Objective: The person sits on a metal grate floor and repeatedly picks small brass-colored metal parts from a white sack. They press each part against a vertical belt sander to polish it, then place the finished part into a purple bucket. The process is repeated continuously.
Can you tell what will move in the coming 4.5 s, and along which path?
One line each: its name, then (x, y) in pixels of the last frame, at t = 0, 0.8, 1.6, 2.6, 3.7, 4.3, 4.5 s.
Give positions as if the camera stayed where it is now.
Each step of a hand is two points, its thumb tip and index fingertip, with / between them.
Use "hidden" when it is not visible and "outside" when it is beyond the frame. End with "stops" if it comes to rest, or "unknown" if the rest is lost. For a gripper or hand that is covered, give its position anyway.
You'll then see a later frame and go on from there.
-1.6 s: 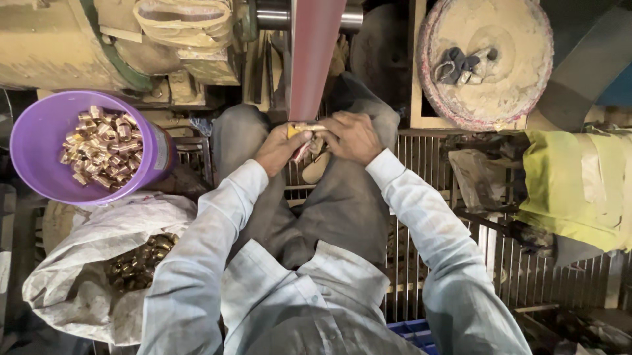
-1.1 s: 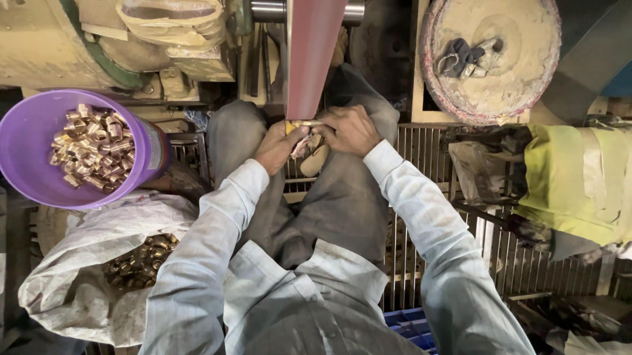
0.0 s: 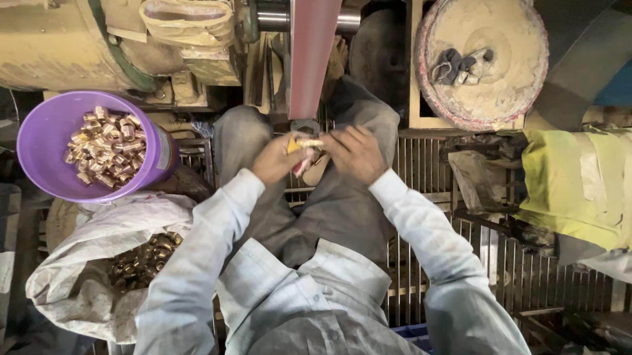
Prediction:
small brass fitting: (305, 143) (303, 124) (305, 125) (300, 123) (301, 124) (311, 181) (306, 162)
short holding rod: (319, 143) (318, 124) (329, 127) (314, 123) (326, 124) (335, 186) (324, 163)
left hand: (310, 151)/(315, 141) (309, 129)/(314, 131) (310, 132)/(312, 135) (307, 129)/(312, 130) (310, 133)/(315, 130) (318, 199)/(316, 169) (317, 177)/(313, 152)
right hand: (331, 150)/(322, 134) (322, 131)/(317, 119) (319, 124)/(321, 132) (320, 130)/(316, 119) (319, 118)/(320, 133) (333, 195)/(332, 177) (328, 169)/(327, 153)

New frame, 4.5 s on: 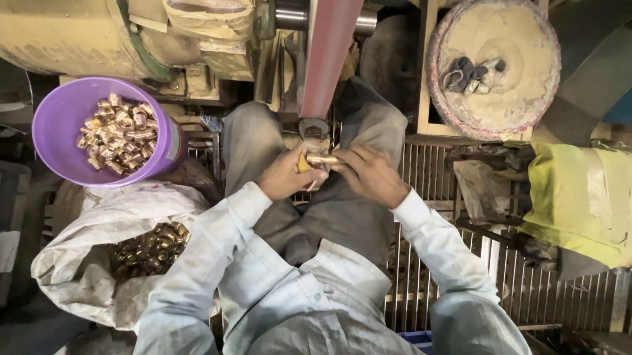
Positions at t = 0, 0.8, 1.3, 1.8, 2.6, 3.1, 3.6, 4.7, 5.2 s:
small brass fitting: (315, 159) (313, 125) (255, 178) (218, 189) (222, 207) hidden hidden hidden hidden
short holding rod: (333, 161) (332, 129) (269, 183) (232, 196) (234, 210) (235, 198) (261, 198) (268, 203) (259, 229)
left hand: (324, 175)/(322, 149) (320, 132)/(325, 134) (258, 162)/(263, 171) (197, 163)/(229, 178) (208, 186)/(224, 193) (101, 158)/(114, 155) (61, 155)/(65, 152) (192, 235)/(175, 232) (233, 223)/(234, 211)
right hand: (337, 167)/(336, 151) (327, 121)/(332, 134) (264, 190)/(271, 189) (233, 197)/(246, 210) (229, 217)/(242, 206) (238, 207)/(251, 202) (264, 208)/(274, 204) (267, 212)/(277, 207) (264, 242)/(268, 225)

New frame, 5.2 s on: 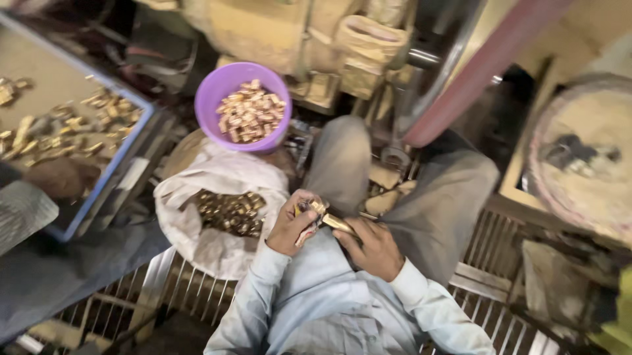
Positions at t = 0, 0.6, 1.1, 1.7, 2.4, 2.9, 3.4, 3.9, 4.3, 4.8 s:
small brass fitting: (318, 208) (357, 211) (373, 216) (370, 227) (392, 217) (392, 194) (404, 154) (404, 152) (403, 152) (400, 167)
short holding rod: (337, 223) (375, 223) (381, 222) (378, 234) (415, 233) (414, 205) (421, 159) (421, 157) (422, 160) (421, 176)
left hand: (314, 211)/(317, 202) (351, 219)/(354, 205) (374, 204)/(368, 207) (371, 213)/(368, 219) (334, 200)/(332, 173) (389, 203)/(397, 191) (402, 161)/(407, 159) (404, 157)/(408, 159) (404, 157)/(408, 160) (400, 175)/(403, 166)
right hand: (337, 236)/(345, 223) (369, 229)/(377, 218) (375, 229)/(386, 216) (374, 238)/(374, 249) (405, 238)/(409, 225) (408, 211)/(414, 200) (422, 165)/(425, 155) (421, 161)/(419, 153) (419, 164)/(417, 156) (416, 186)/(414, 176)

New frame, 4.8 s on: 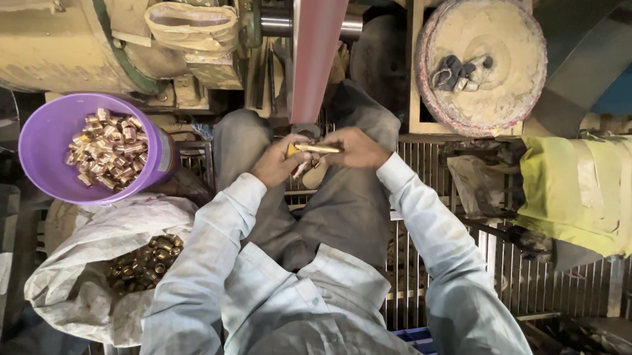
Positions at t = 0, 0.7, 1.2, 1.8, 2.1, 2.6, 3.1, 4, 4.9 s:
small brass fitting: (303, 147) (302, 129) (301, 128) (307, 164) (304, 149) (300, 130) (300, 127) (304, 136) (299, 128)
short holding rod: (326, 150) (319, 130) (322, 128) (323, 165) (320, 150) (314, 130) (316, 127) (327, 136) (315, 128)
left hand: (307, 155)/(307, 143) (307, 135)/(311, 135) (306, 133)/(312, 135) (306, 174)/(310, 158) (306, 159)/(305, 144) (306, 136)/(316, 134) (308, 133)/(313, 139) (309, 144)/(311, 138) (307, 135)/(313, 134)
right hand: (324, 162)/(319, 152) (323, 136)/(321, 127) (319, 135)/(318, 128) (329, 171)/(329, 155) (329, 158)/(326, 142) (326, 135)/(318, 123) (319, 131)/(316, 124) (322, 144)/(321, 137) (321, 132)/(319, 123)

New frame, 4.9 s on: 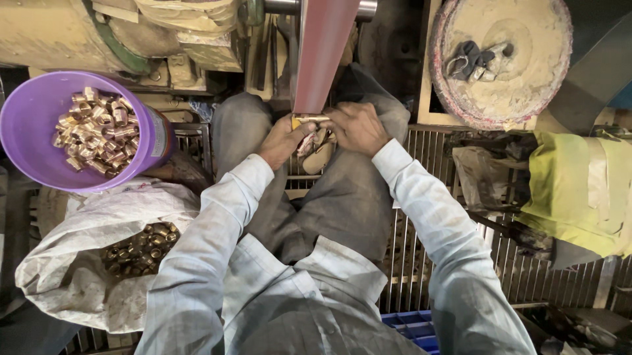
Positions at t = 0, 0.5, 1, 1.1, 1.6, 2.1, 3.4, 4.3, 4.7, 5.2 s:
small brass fitting: (305, 118) (305, 119) (308, 118) (306, 119) (274, 204) (239, 218) hidden hidden hidden hidden
small brass fitting: hidden hidden hidden hidden hidden hidden hidden (219, 234) (278, 231) (285, 219)
short holding rod: (322, 118) (319, 120) (332, 118) (334, 120) (291, 210) (250, 226) (274, 222) (268, 242) (298, 234) (307, 224)
left hand: (313, 125)/(319, 125) (314, 124)/(317, 125) (313, 126)/(322, 122) (315, 127)/(320, 130) (252, 196)/(281, 181) (235, 198)/(248, 205) (164, 245)/(145, 236) (212, 245)/(211, 229) (270, 242)/(269, 226) (248, 202)/(256, 193)
right hand: (328, 123)/(326, 114) (323, 117)/(324, 118) (326, 109)/(328, 127) (325, 111)/(326, 129) (296, 215)/(299, 225) (250, 227)/(259, 239) (281, 231)/(290, 235) (273, 255)/(273, 237) (295, 246)/(298, 226) (301, 236)/(306, 218)

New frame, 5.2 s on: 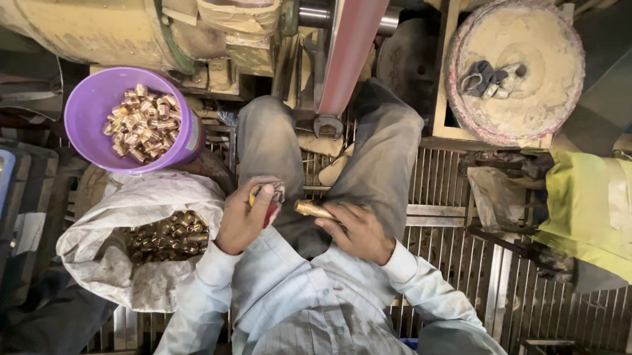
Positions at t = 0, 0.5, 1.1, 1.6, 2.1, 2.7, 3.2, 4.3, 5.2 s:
small brass fitting: (305, 207) (317, 214) (322, 198) (326, 162) (330, 124) (330, 124) (331, 123) (331, 134) (329, 121)
short holding rod: (325, 213) (330, 220) (341, 206) (344, 165) (346, 126) (346, 125) (348, 124) (352, 138) (345, 123)
left hand: (273, 187)/(280, 181) (311, 202)/(310, 202) (304, 190)/(310, 174) (325, 172)/(332, 159) (333, 130)/(342, 130) (335, 128)/(344, 132) (334, 126)/(340, 132) (336, 141)/(338, 135) (335, 124)/(339, 130)
right hand: (319, 224)/(325, 207) (321, 228)/(319, 212) (341, 219)/(335, 221) (347, 174)/(348, 159) (352, 133)/(354, 121) (353, 131)/(351, 120) (349, 130)/(346, 121) (353, 146)/(350, 133) (346, 126)/(344, 121)

